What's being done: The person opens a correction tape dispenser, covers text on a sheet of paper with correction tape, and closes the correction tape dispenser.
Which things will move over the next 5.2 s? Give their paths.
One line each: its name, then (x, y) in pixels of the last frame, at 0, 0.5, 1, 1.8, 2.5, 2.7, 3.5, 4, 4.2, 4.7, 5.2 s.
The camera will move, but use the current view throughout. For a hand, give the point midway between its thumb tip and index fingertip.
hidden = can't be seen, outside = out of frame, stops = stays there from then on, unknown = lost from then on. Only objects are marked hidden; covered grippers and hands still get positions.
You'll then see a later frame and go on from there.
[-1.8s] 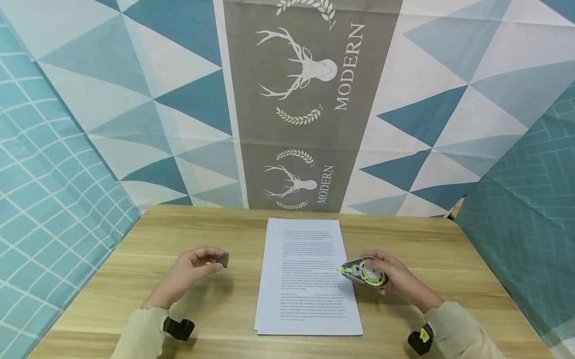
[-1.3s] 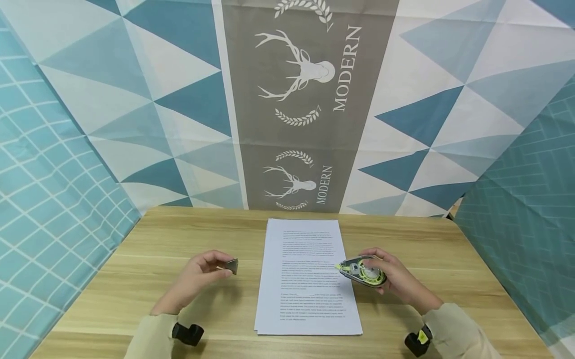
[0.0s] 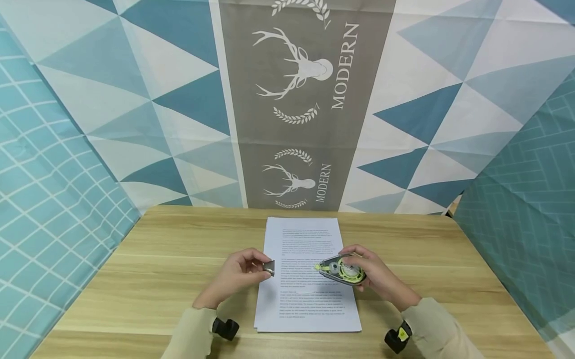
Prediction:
gray and green correction tape dispenser: (342, 270) (336, 272) (331, 274) (325, 276) (322, 277) (322, 277) (320, 273) (319, 274) (319, 276) (320, 283) (323, 280)
small gray dispenser cap: (269, 267) (279, 269) (285, 273) (292, 276) (295, 277) (296, 276) (295, 273) (294, 273) (294, 275) (294, 278) (297, 272)
left hand: (264, 273) (274, 275) (280, 279) (287, 281) (291, 282) (292, 280) (292, 277) (291, 278) (291, 279) (290, 283) (287, 275)
right hand: (337, 259) (332, 261) (326, 263) (320, 264) (317, 266) (317, 265) (315, 262) (313, 264) (313, 266) (316, 276) (323, 270)

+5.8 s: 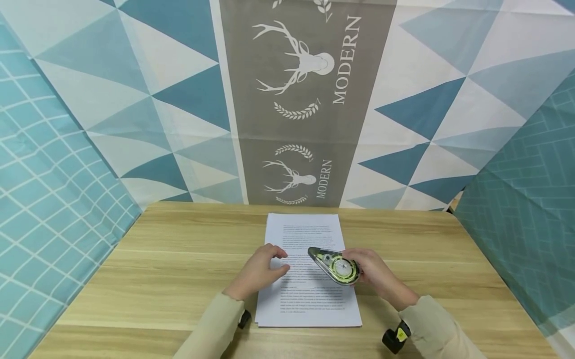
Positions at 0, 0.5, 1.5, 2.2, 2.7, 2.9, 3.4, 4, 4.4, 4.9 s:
gray and green correction tape dispenser: (336, 265) (342, 262) (353, 258) (363, 256) (368, 254) (372, 253) (380, 249) (387, 249) stops
small gray dispenser cap: (313, 252) (320, 247) (332, 241) (344, 238) (351, 236) (356, 235) (368, 232) (376, 232) stops
right hand: (337, 258) (344, 254) (356, 252) (367, 250) (373, 249) (377, 249) (387, 248) (395, 248) stops

